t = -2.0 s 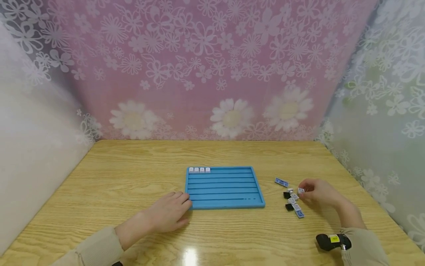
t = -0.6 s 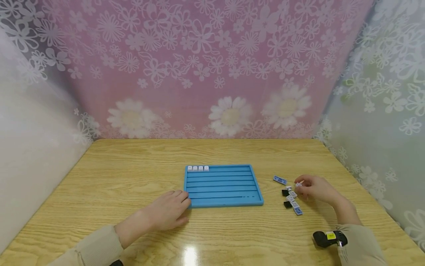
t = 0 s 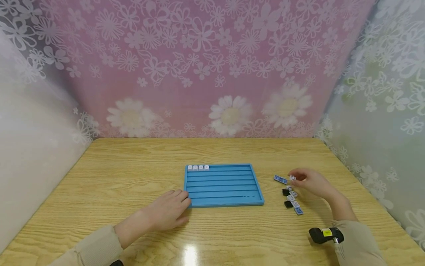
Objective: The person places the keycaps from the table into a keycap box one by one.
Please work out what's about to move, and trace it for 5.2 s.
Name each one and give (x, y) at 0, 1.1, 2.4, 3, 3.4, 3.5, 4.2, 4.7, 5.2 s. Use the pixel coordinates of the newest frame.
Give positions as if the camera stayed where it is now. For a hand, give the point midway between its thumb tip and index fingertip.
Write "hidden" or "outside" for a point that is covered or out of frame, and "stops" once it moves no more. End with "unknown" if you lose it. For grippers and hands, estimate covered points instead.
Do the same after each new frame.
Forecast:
white keycap: (293, 178) (264, 171) (228, 167) (225, 168) (222, 167) (221, 167) (217, 166) (217, 165) (214, 163)
right hand: (292, 177) (265, 171) (229, 167) (225, 169) (224, 167) (223, 167) (219, 165) stops

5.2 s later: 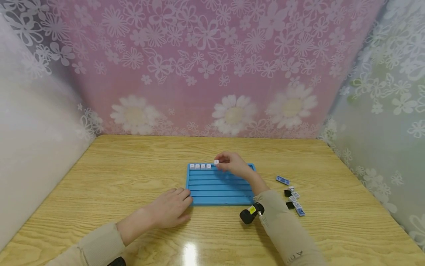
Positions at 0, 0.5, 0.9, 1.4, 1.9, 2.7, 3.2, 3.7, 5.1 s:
right hand: (220, 162) (221, 163) (220, 165) (220, 164) (219, 166) (218, 165) (220, 164) (233, 162) (295, 185)

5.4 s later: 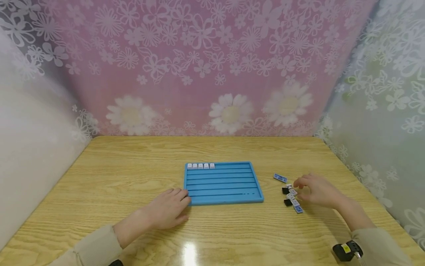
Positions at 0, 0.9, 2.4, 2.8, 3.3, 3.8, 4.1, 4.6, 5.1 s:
white keycap: (293, 192) (294, 192) (285, 180) (280, 180) (274, 179) (259, 176) (251, 173) (244, 174) (236, 174)
right hand: (298, 192) (295, 194) (286, 181) (281, 180) (275, 179) (261, 176) (252, 175) (244, 177) (235, 177)

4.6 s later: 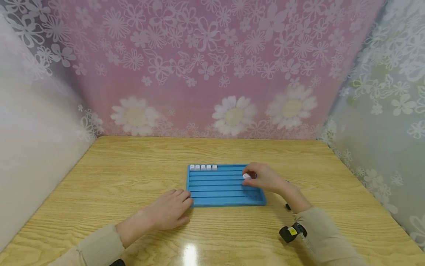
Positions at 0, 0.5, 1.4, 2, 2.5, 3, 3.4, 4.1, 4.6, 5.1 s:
white keycap: (246, 177) (239, 176) (233, 173) (230, 175) (228, 172) (230, 165) (228, 164) (225, 160) stops
right hand: (247, 179) (237, 179) (234, 174) (231, 177) (226, 174) (229, 166) (229, 165) (228, 160) stops

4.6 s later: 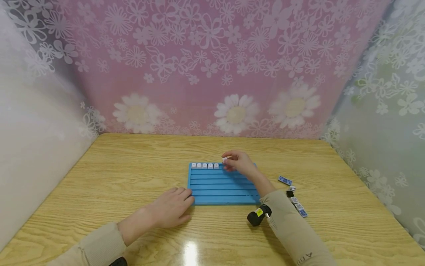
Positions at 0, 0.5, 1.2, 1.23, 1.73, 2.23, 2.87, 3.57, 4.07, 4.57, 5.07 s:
right hand: (228, 158) (228, 160) (227, 160) (227, 160) (228, 163) (226, 165) (225, 165) (225, 165) (227, 164) (238, 165) (263, 167)

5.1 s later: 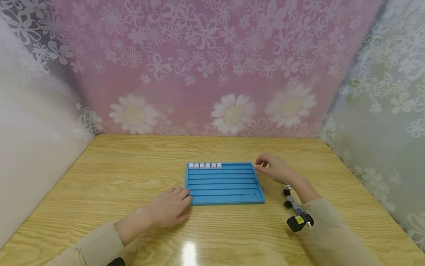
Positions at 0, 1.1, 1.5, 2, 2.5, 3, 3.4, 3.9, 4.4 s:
white keycap: (289, 188) (289, 188) (290, 186) (290, 186) (290, 182) (288, 175) (285, 176) (281, 176) (274, 173)
right hand: (259, 166) (291, 181) (290, 186) (289, 188) (291, 183) (289, 173) (285, 175) (282, 177) (275, 173)

